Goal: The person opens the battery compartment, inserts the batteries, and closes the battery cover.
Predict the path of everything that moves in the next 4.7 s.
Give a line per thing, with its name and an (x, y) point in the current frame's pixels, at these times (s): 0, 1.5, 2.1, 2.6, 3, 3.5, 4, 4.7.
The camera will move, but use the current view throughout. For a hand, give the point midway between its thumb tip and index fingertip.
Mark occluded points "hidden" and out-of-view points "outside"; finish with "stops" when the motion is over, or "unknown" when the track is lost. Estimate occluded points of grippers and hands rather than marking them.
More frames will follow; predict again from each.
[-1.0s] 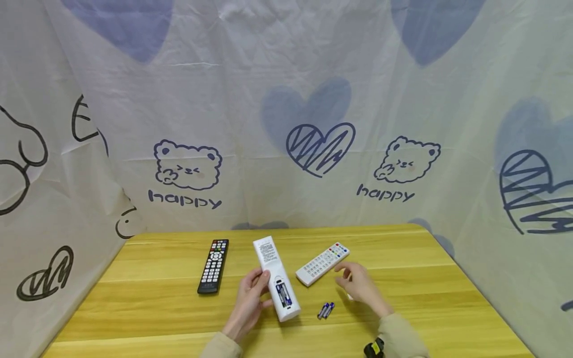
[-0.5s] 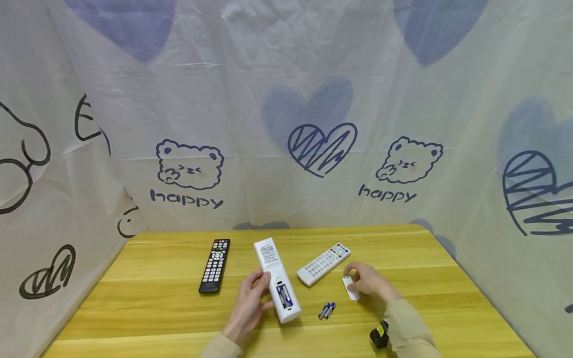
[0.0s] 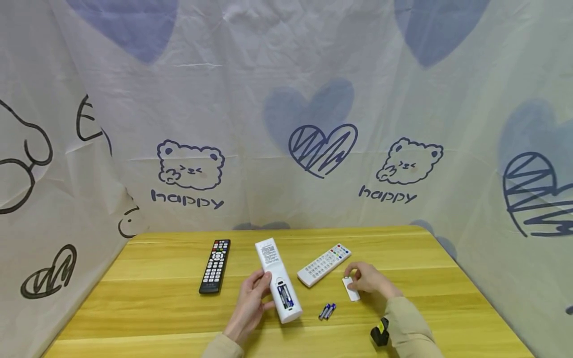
white battery cover: (351, 288) (321, 280) (304, 281) (297, 284) (291, 288) (289, 293) (289, 297) (289, 298)
right hand: (342, 278) (318, 265) (303, 264) (296, 268) (291, 270) (287, 274) (286, 278) (285, 278)

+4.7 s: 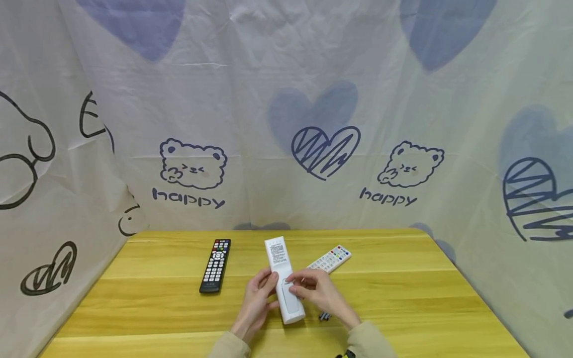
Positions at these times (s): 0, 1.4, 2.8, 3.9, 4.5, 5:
white remote control: (284, 279) (283, 279) (273, 268) (254, 256) (251, 260) (249, 264)
white battery cover: (290, 298) (287, 298) (277, 286) hidden hidden hidden
left hand: (276, 265) (275, 265) (265, 262) (255, 255) (252, 263) (257, 261)
right hand: (286, 279) (284, 282) (295, 277) (295, 279) (296, 279) (300, 274)

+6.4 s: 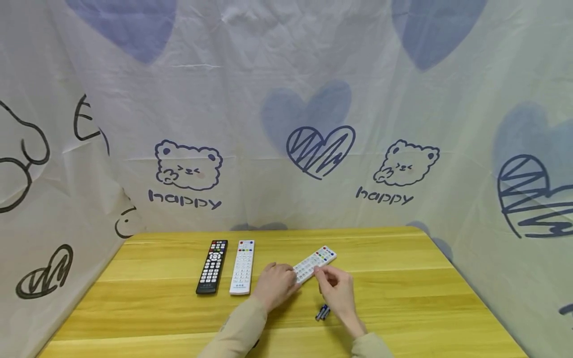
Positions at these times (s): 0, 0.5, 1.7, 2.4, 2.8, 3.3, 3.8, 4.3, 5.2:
white remote control: (311, 266) (298, 272) (281, 276) stops
left hand: (293, 278) (289, 279) (281, 264) (278, 269) (275, 268) stops
right hand: (310, 268) (310, 268) (303, 273) (298, 278) (297, 279) (297, 281) (293, 280) (285, 285) (284, 284)

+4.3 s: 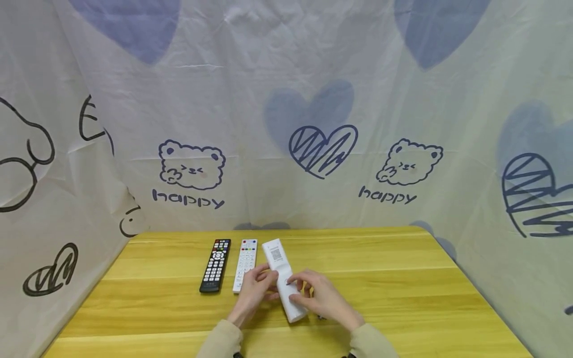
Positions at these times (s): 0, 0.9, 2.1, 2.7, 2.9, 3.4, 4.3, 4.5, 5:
white battery cover: (292, 296) (291, 292) (291, 295) (292, 294) (292, 293) (295, 288) (316, 278) (321, 276) (334, 273)
right hand: (287, 284) (287, 283) (286, 287) (287, 287) (286, 286) (289, 281) (309, 270) (315, 268) (328, 268)

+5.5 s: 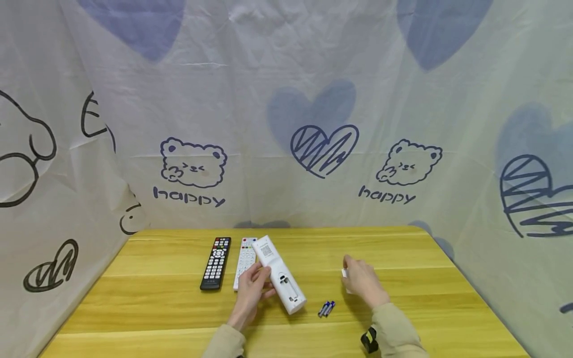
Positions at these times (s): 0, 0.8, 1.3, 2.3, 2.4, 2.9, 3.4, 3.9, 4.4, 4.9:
white battery cover: (345, 275) (349, 284) stops
blue and silver battery: (329, 309) (329, 309) (329, 309) (330, 307) (329, 307) (329, 307) (331, 300) (324, 291) (317, 283) (310, 283)
right hand: (340, 269) (343, 274) (336, 277) (323, 301) (323, 303) (324, 304) (326, 300) (320, 288) (309, 276) (301, 278)

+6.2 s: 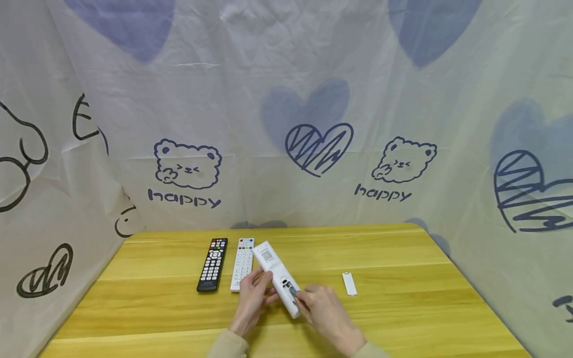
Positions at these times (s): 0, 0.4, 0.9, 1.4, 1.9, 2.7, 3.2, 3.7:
right hand: (293, 293) (292, 292) (293, 293) (295, 292) (296, 291) (297, 289) (313, 290) (315, 302)

